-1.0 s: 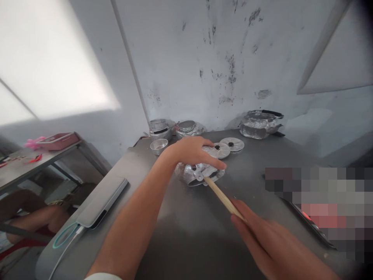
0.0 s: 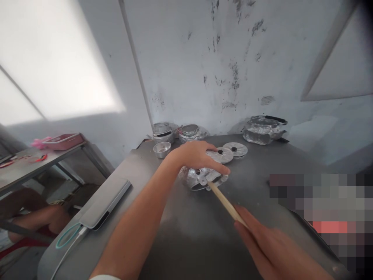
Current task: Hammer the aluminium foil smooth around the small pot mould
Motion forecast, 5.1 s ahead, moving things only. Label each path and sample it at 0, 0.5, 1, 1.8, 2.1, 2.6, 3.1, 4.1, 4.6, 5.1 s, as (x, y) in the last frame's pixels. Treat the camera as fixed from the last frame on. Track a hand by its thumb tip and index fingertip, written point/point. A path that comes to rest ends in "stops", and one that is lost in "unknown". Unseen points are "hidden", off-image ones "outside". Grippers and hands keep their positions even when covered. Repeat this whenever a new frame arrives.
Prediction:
right hand: (240, 226)/(229, 216) (236, 227)/(225, 223) (233, 223)/(224, 227) (237, 223)/(228, 219) (237, 221)/(226, 211) (235, 220)/(225, 209) (234, 220)/(223, 217) unknown

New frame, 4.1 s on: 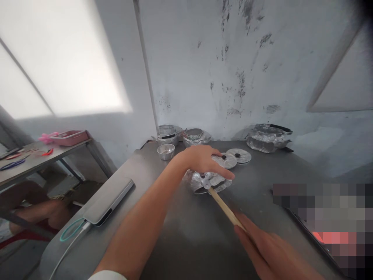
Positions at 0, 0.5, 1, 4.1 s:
flat wooden stick: hidden hidden (229, 211) (243, 184)

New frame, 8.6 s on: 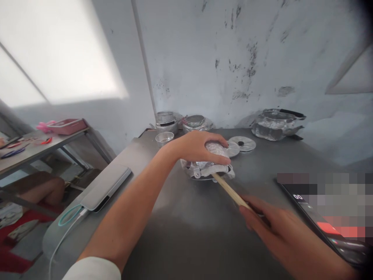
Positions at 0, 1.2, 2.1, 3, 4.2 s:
small foil-wrapped pot: (207, 164) (201, 159) (204, 163) (204, 163) (207, 166)
left hand: (231, 161)/(231, 148) (216, 149)/(215, 138) (228, 164)/(223, 142) (230, 168)/(225, 142) (236, 179)/(227, 142)
right hand: (240, 209)/(238, 211) (237, 209)/(232, 209) (237, 205)/(232, 206) (240, 206)/(233, 204) (239, 210)/(231, 207)

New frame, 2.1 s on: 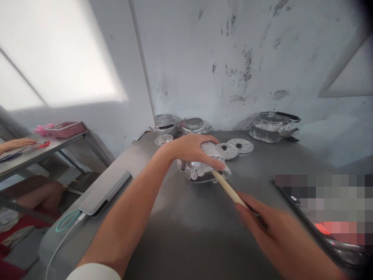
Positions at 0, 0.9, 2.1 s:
flat wooden stick: (234, 195) (235, 196) (238, 203)
left hand: (226, 167)/(221, 145) (228, 171)/(223, 145) (234, 181)/(225, 145)

